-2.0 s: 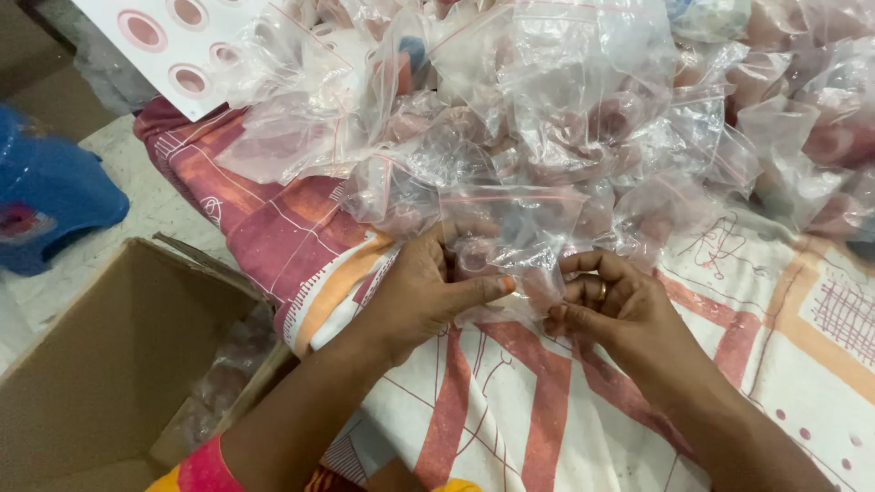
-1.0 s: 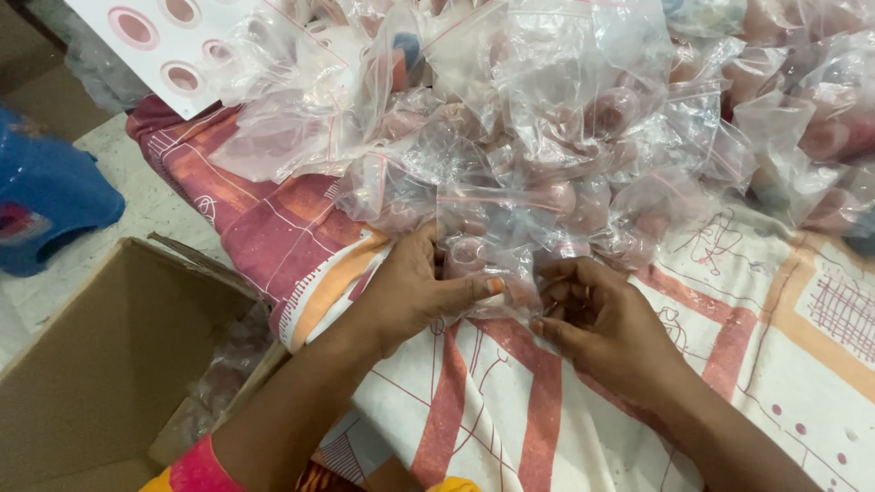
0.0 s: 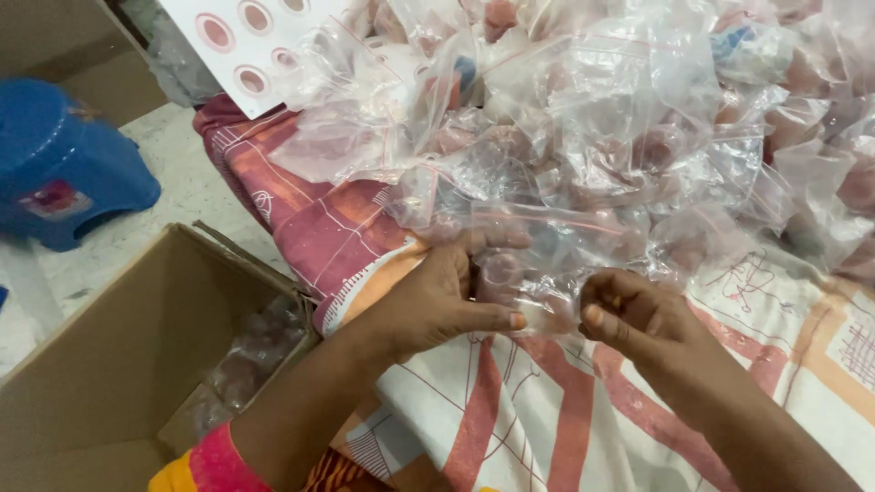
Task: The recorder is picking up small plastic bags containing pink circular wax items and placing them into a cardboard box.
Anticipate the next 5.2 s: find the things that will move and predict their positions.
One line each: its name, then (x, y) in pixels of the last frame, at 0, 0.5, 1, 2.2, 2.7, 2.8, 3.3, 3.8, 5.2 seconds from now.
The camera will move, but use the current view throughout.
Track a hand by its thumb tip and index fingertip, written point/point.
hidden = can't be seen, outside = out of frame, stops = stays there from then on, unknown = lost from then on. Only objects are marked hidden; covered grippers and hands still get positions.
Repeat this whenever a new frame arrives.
small zip bag of pink wax pieces: (530, 271) (387, 247) (127, 337) (307, 391) hidden hidden hidden hidden hidden
small zip bag of pink wax pieces: (690, 246) (690, 246) (690, 246) (690, 246) (690, 246) (690, 246) (690, 246) (707, 204) (713, 203)
left hand: (518, 324)/(527, 243) (317, 236)/(344, 247) (56, 339)/(87, 322) (290, 429)/(292, 401) (189, 323)/(215, 292) (262, 310)/(292, 275) (584, 251)/(576, 227) (686, 190)/(685, 157) (679, 214)/(677, 208)
right hand: (587, 312)/(573, 308) (438, 230)/(467, 234) (136, 331)/(140, 305) (187, 369)/(211, 340) (279, 312)/(278, 289) (352, 308)/(343, 284) (767, 176)/(766, 159) (712, 211)/(723, 191) (755, 217)/(765, 223)

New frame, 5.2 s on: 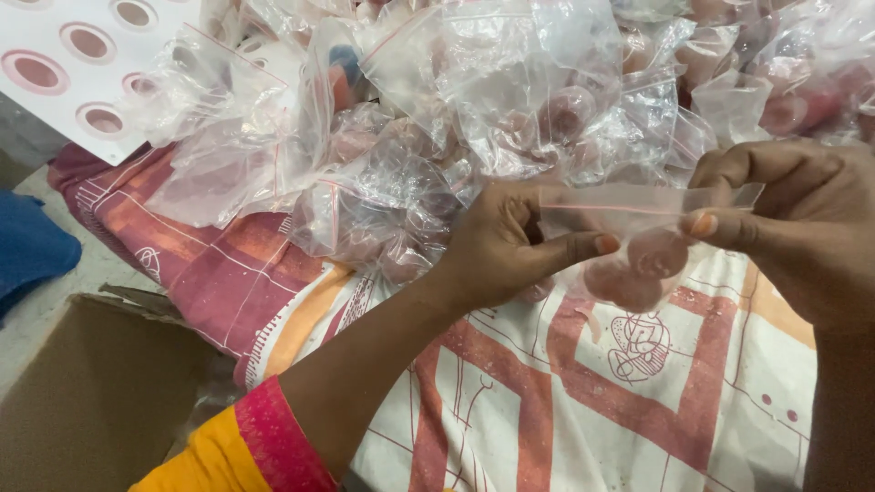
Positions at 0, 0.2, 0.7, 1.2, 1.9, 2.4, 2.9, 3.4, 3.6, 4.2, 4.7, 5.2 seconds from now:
small zip bag of pink wax pieces: (637, 246) (623, 220) (539, 171) (522, 290) (525, 360) (529, 362) (542, 359) (548, 360) (552, 344) (531, 363) (530, 355) (539, 383)
round pink wax piece: (536, 288) (536, 288) (536, 288) (536, 288) (536, 288) hidden hidden hidden hidden (547, 289) (603, 273) (526, 341)
left hand: (607, 254)/(607, 238) (580, 214)/(581, 218) (494, 121)/(505, 134) (505, 236)/(513, 234) (493, 325)/(505, 310) (505, 333)/(520, 320) (519, 341)/(519, 347) (520, 356)/(522, 354) (527, 362)/(531, 357) (482, 367)/(495, 361) (490, 382)/(498, 362) (517, 411)/(521, 399)
right hand: (688, 233)/(699, 234) (707, 186)/(722, 189) (636, 207)/(635, 212) (603, 263)/(596, 269) (564, 344)/(597, 345) (558, 339)/(576, 350) (557, 325)/(570, 342) (552, 306)/(556, 318) (564, 270)/(579, 269) (555, 308)/(572, 299) (640, 284)/(621, 249) (556, 380)/(534, 328)

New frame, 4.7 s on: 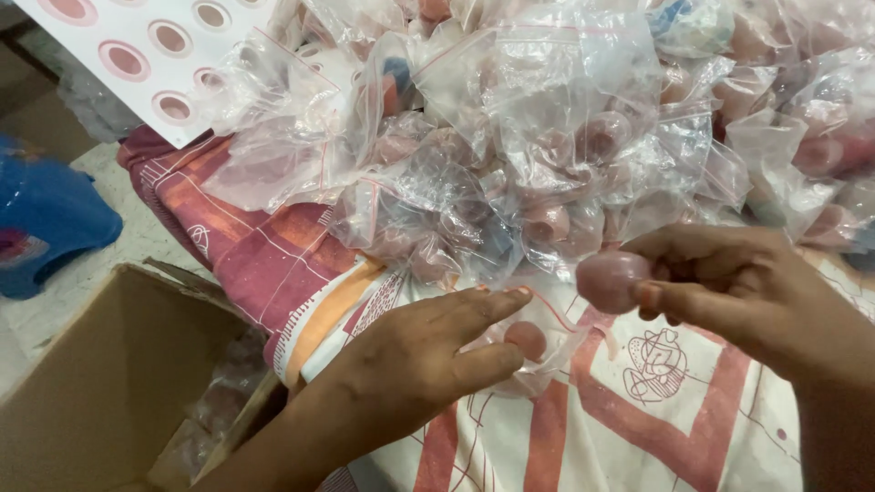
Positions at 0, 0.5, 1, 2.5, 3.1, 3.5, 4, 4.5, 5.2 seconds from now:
small zip bag of pink wax pieces: (530, 342) (536, 367) (513, 357) (527, 370) (525, 371) (522, 367) (524, 375) (522, 374) (522, 368)
round pink wax piece: (611, 282) (532, 336) (512, 340) hidden hidden hidden hidden hidden hidden
left hand: (492, 369)/(501, 350) (515, 398)/(520, 386) (506, 370)/(506, 353) (518, 317)/(526, 316) (508, 315)/(517, 313) (496, 304)/(515, 298) (506, 322)/(514, 317) (513, 330)/(513, 323) (519, 330)/(524, 325)
right hand: (647, 293)/(631, 260) (556, 373)/(539, 324) (531, 358)/(513, 343) (571, 333)/(583, 338) (557, 332)/(565, 330) (550, 325)/(572, 327) (536, 338)/(541, 329) (550, 335)/(556, 328) (544, 338)/(552, 325)

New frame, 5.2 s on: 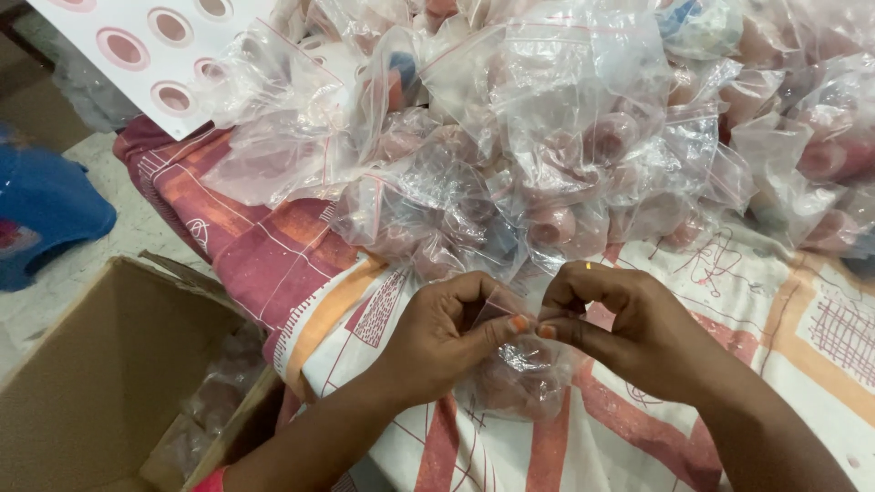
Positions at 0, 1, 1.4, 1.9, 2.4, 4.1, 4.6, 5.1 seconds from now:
small zip bag of pink wax pieces: (520, 366) (515, 353) (508, 343) (502, 319) (499, 316) (371, 362) (149, 390) (258, 397)
left hand: (517, 329)/(522, 324) (507, 315)/(504, 315) (487, 298)/(482, 300) (477, 281)/(472, 283) (469, 278)/(463, 278) (322, 339)/(339, 330) (121, 398)/(150, 362) (264, 394)/(263, 386)
right hand: (543, 337)/(550, 324) (570, 345)/(591, 334) (575, 350)/(602, 326) (580, 304)/(583, 294) (556, 314)/(560, 300) unknown

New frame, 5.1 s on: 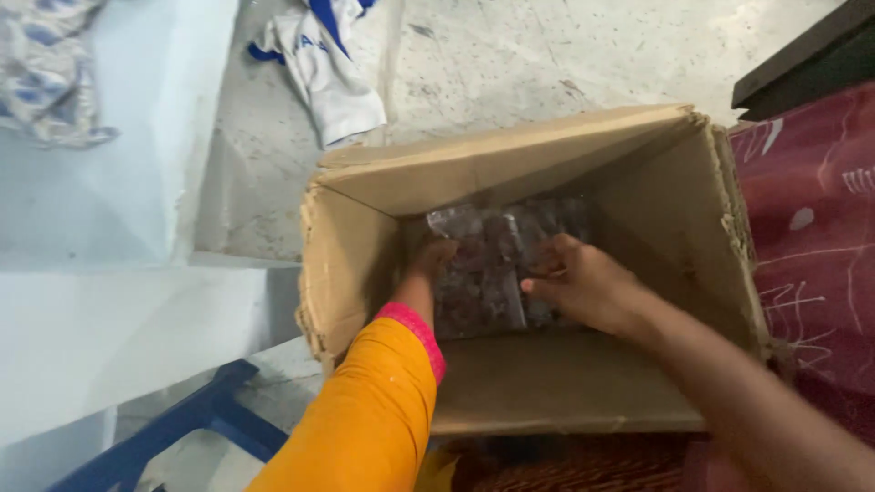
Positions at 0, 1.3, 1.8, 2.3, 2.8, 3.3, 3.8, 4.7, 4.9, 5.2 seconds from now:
right hand: (528, 281)/(553, 246) outside unknown

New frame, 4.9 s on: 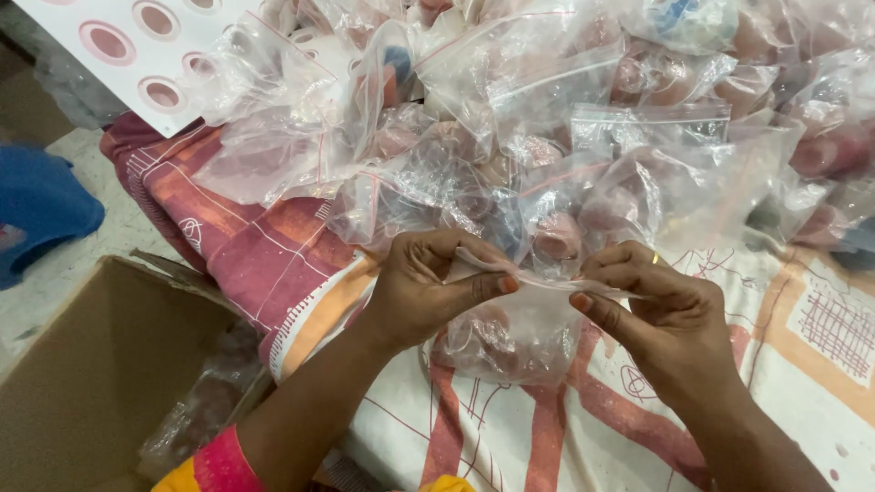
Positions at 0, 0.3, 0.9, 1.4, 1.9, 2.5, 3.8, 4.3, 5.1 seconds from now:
large cloudy zip bag of wax pieces: (517, 320) (519, 319) (528, 316) (521, 303) (525, 305) (517, 304) (574, 276) (560, 250) (549, 268)
left hand: (506, 286)/(502, 270) (509, 287)/(506, 273) (526, 287)/(532, 269) (516, 266)/(518, 252) (515, 253)/(517, 246) (506, 250)/(502, 246) (524, 295)/(533, 197) (495, 228)/(482, 198) (502, 256)/(494, 236)
right hand: (583, 309)/(579, 291) (582, 306)/(580, 294) (590, 302)/(591, 288) (596, 294)/(599, 291) (620, 283)/(617, 269) (619, 282)/(619, 273) (644, 268)/(642, 268) (620, 291)/(629, 257) (618, 278)/(622, 271)

